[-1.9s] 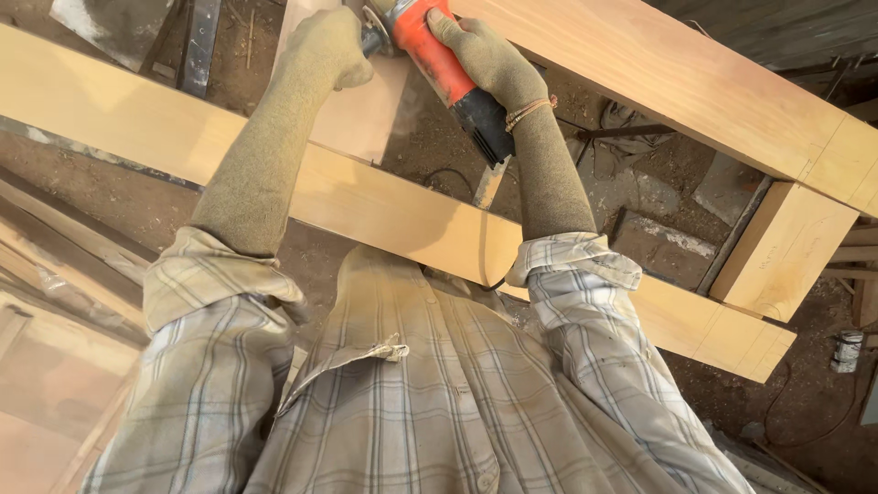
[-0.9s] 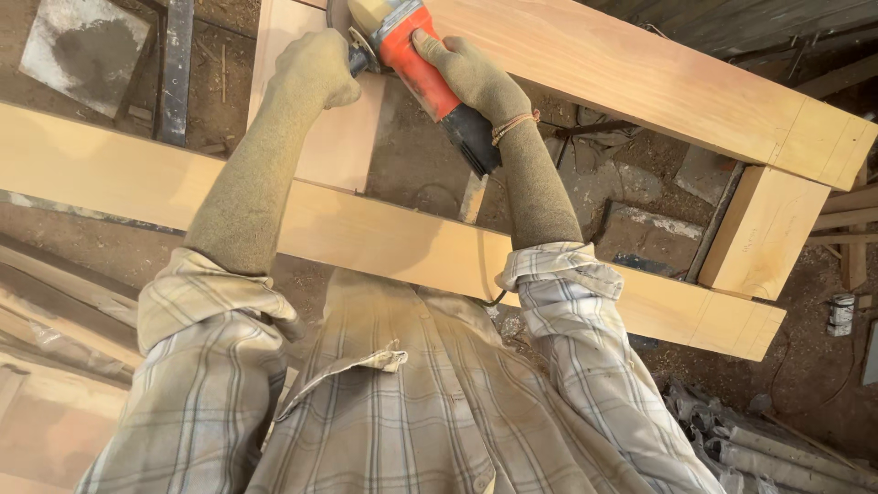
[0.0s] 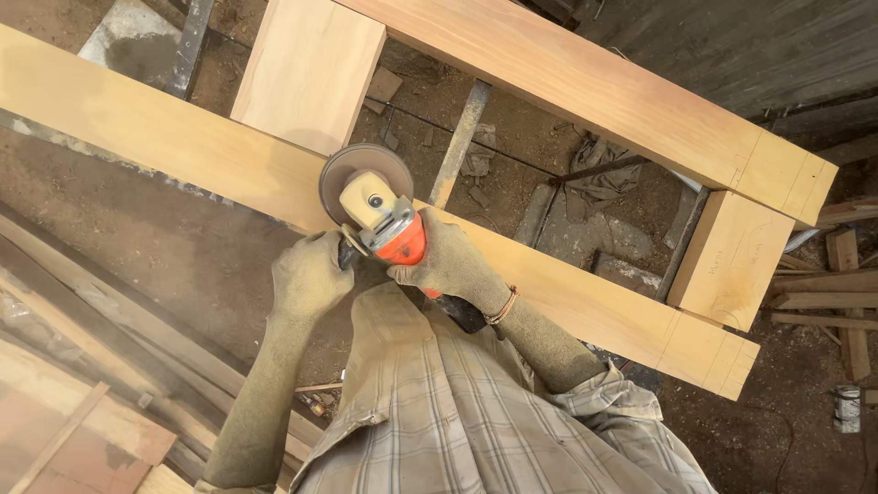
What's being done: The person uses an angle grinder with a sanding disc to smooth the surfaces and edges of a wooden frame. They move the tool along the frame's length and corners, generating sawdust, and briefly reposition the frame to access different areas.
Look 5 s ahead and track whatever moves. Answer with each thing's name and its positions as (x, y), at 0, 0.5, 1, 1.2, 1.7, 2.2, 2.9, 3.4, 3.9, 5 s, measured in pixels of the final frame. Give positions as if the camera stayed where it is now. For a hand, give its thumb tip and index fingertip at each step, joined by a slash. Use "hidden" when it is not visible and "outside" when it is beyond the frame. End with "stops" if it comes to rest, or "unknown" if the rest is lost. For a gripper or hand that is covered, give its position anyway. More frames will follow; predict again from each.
orange angle grinder with sanding disc: (399, 240) (583, 274) (583, 384) (579, 370) (571, 327) (583, 286) (390, 178) (229, 156) (308, 175) (462, 215)
left hand: (352, 260)/(349, 248) (281, 116)/(235, 64) (418, 27)/outside (428, 52)/outside (312, 33)/outside (318, 205)/(285, 147) (238, 224)/(201, 195) (181, 197)/(173, 179) (254, 209)/(249, 196) (322, 170)/(284, 120)
right hand: (395, 279)/(416, 230) (559, 272)/(581, 259) (569, 367)/(592, 365) (567, 354)/(590, 350) (574, 328)/(594, 320) (566, 278)/(585, 265) (363, 194)/(389, 169) (198, 164)/(247, 152) (291, 162)/(316, 158) (431, 232)/(464, 208)

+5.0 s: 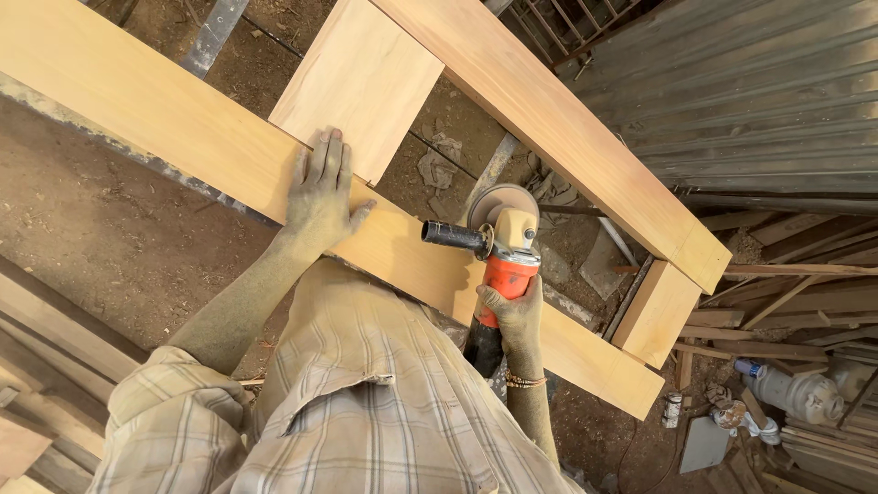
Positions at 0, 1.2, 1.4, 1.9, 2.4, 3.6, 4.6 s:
orange angle grinder with sanding disc: (509, 277) (408, 234) (382, 239) (408, 216) (437, 147) (393, 228) (483, 112)
left hand: (373, 204)/(344, 147) (345, 266)/(325, 230) (317, 277)/(313, 250) (344, 235)/(342, 223) (380, 164)/(369, 151) (344, 260)/(330, 251) (407, 104)/(410, 94)
right hand: (481, 288)/(508, 269) (395, 268)/(420, 220) (376, 271)/(395, 228) (417, 209)/(423, 200) (445, 136)/(448, 140) (402, 228)/(408, 221) (500, 129)/(490, 155)

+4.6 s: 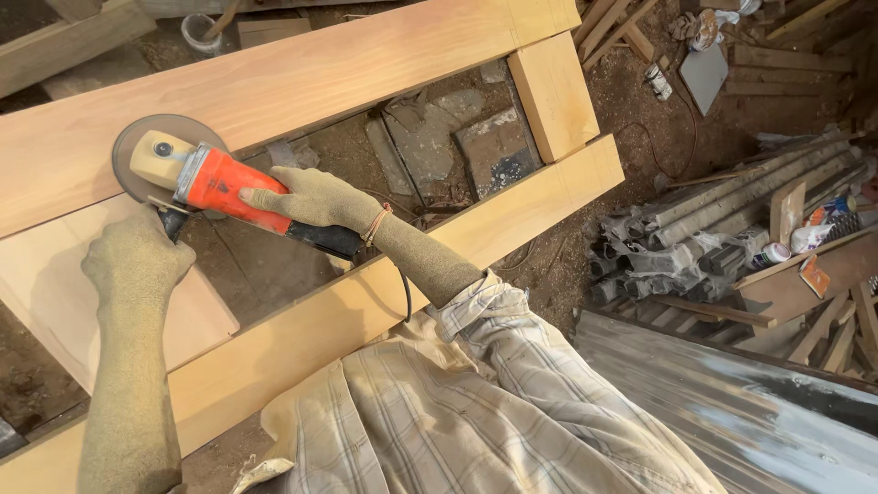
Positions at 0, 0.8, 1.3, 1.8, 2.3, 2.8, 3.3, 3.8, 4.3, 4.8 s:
orange angle grinder with sanding disc: (224, 182) (537, 65) (604, 68) (435, 92) (313, 100) (514, 14) (571, 12) (358, 43) (344, 60) (459, 14)
left hand: (169, 256)/(159, 242) (482, 88)/(478, 74) (553, 76)/(551, 67) (379, 132)/(370, 114) (279, 172)/(257, 156) (458, 46)/(455, 36) (515, 25)/(515, 10) (303, 98)/(287, 80) (297, 117)/(286, 102) (413, 63)/(406, 52)
right hand: (247, 199)/(279, 201) (559, 70)/(541, 84) (624, 69)/(600, 82) (472, 97)/(458, 119) (352, 100)/(356, 109) (536, 9)/(515, 22) (592, 12)/(566, 27) (397, 44)/(390, 72) (369, 56)/(368, 74) (480, 12)/(462, 34)

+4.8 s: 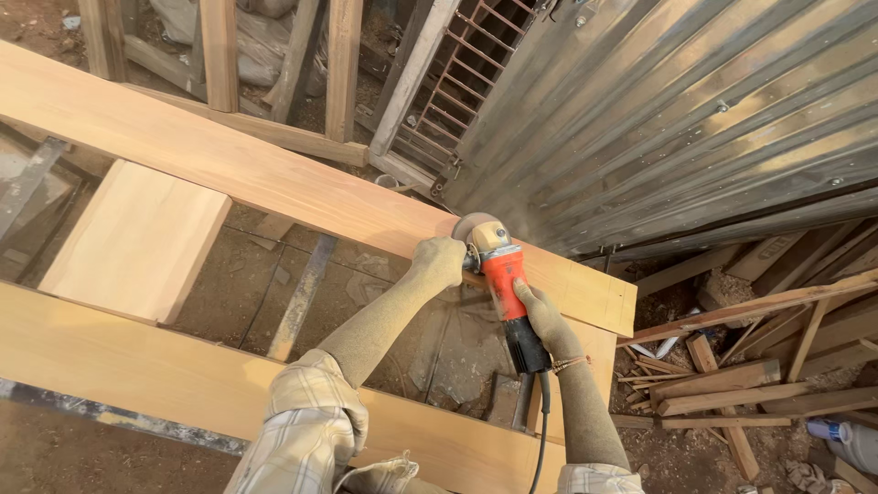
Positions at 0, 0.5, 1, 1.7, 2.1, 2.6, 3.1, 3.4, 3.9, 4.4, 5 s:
orange angle grinder with sanding disc: (503, 270) (595, 305) (635, 347) (496, 302) (554, 324) (586, 392) (567, 475) outside (556, 472) (570, 378) outside
left hand: (446, 275)/(449, 266) (543, 298)/(542, 288) (577, 325)/(580, 315) (432, 295)/(437, 275) (490, 316)/(492, 302) (529, 368)/(534, 355) (515, 430)/(518, 422) (509, 485)/(517, 475) (500, 430)/(508, 419) (513, 357)/(518, 345) (468, 492)/(477, 480)
right hand: (517, 279)/(502, 286) (613, 313)/(591, 318) (651, 358)/(623, 361) (519, 324)/(502, 332) (575, 348)/(554, 355) (604, 418)/(587, 421) outside/(561, 492) outside outside/(550, 483) (588, 404)/(570, 403) outside

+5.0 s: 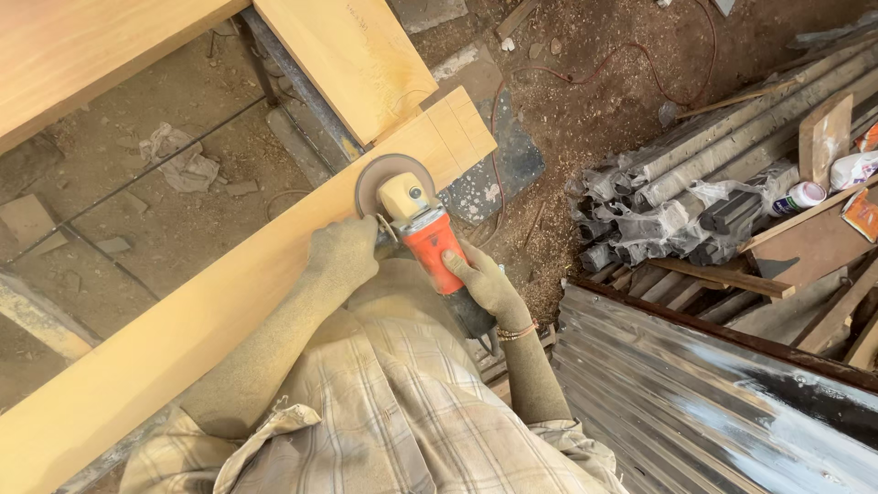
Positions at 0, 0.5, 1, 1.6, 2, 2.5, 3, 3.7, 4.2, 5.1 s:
orange angle grinder with sanding disc: (431, 242) (403, 221) (530, 141) (278, 321) (191, 381) (376, 233) (489, 140) (466, 201) (357, 269) (527, 199)
left hand: (363, 253)/(364, 236) (369, 265)/(354, 267) (477, 180)/(468, 168) (240, 380)/(233, 367) (200, 444)/(185, 438) (329, 279)/(321, 263) (437, 179)/(425, 166) (411, 240)/(402, 223) (335, 322)/(317, 313) (466, 217)/(466, 212)
right hand: (446, 252)/(436, 242) (427, 224)/(435, 213) (554, 141)/(531, 146) (298, 336)/(310, 314) (215, 402)/(248, 356) (389, 243)/(388, 225) (512, 142)/(497, 152) (490, 211)/(481, 212) (387, 286)/(405, 265) (544, 206)/(523, 211)

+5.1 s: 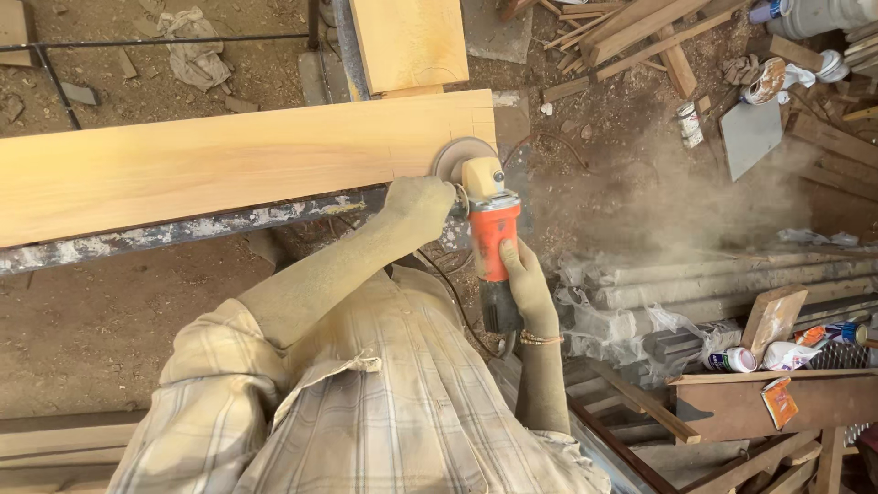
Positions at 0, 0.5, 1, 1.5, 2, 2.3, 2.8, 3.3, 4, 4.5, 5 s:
orange angle grinder with sanding disc: (494, 226) (140, 279) (397, 221) (576, 224) (387, 196) (414, 190) (598, 196) (414, 206) (571, 219) (400, 187) (483, 156)
left hand: (430, 216)/(432, 212) (101, 336)/(89, 321) (338, 256)/(329, 233) (509, 223)/(514, 208) (329, 227)/(315, 212) (354, 222)/(344, 206) (529, 195)/(535, 180) (354, 242)/(345, 230) (505, 218)/(511, 203) (337, 223)/(325, 205) (419, 188)/(412, 173)
right hand: (505, 239)/(485, 237) (162, 306)/(216, 291) (409, 240)/(429, 240) (591, 235)/(569, 228) (405, 215)/(420, 214) (433, 202)/(443, 200) (616, 204)/(592, 205) (435, 222)/(441, 208) (585, 229)/(565, 227) (420, 202)/(428, 196) (501, 164)/(503, 169)

